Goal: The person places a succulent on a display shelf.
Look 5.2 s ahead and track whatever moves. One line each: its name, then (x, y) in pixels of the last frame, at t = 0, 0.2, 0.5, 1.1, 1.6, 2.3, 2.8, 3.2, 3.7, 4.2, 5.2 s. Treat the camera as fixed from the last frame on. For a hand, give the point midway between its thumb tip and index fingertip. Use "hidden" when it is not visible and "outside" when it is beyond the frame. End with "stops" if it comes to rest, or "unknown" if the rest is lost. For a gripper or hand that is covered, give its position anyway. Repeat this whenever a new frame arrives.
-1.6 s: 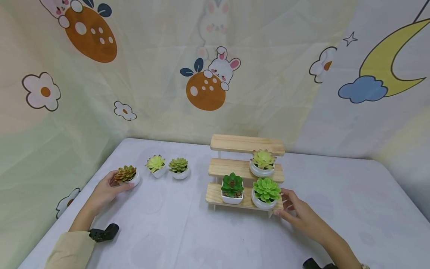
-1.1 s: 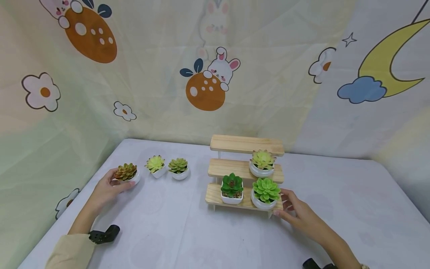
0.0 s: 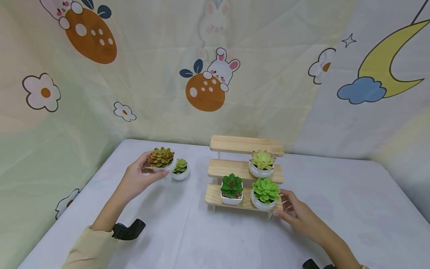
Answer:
red-brown succulent in round white pot: (161, 160) (173, 159) (191, 158) (217, 158) (224, 160) (230, 160) stops
left hand: (164, 162) (176, 161) (193, 160) (219, 161) (224, 162) (227, 164) (228, 163) (219, 161) (198, 157) (173, 155) (149, 158)

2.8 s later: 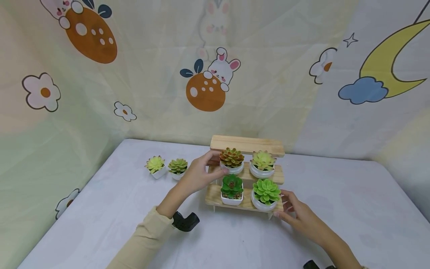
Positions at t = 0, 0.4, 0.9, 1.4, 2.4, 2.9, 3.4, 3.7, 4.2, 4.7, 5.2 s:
left hand: (228, 163) (219, 162) (198, 157) (173, 155) (149, 158) (148, 161) (151, 165) (152, 166) (152, 170) (152, 169) (148, 166)

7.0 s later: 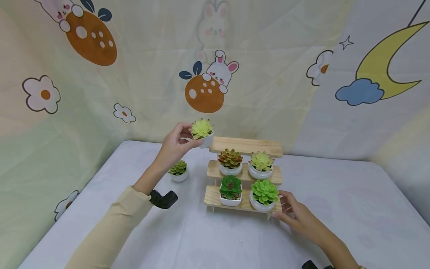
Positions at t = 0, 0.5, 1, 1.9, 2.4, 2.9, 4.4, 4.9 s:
pale green succulent in square white pot: (202, 132) (226, 128) (248, 131) (258, 137) (264, 137) stops
left hand: (200, 134) (223, 129) (245, 132) (254, 136) (260, 137) (262, 137) (212, 132) (189, 144)

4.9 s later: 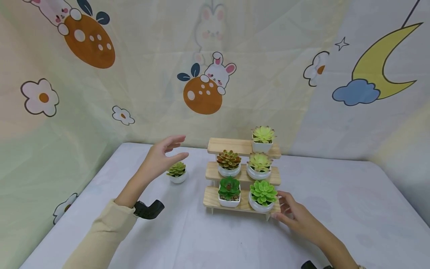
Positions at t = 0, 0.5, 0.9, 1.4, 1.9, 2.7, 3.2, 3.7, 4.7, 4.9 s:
olive green succulent in round white pot: (177, 173) (177, 173) (177, 173) (177, 173) (177, 173) (177, 172) (177, 171) (176, 166) (198, 139) (208, 136)
left hand: (188, 146) (177, 156) (173, 162) (173, 168) (176, 172) (178, 174) (178, 175) (178, 169) (201, 141) (210, 140)

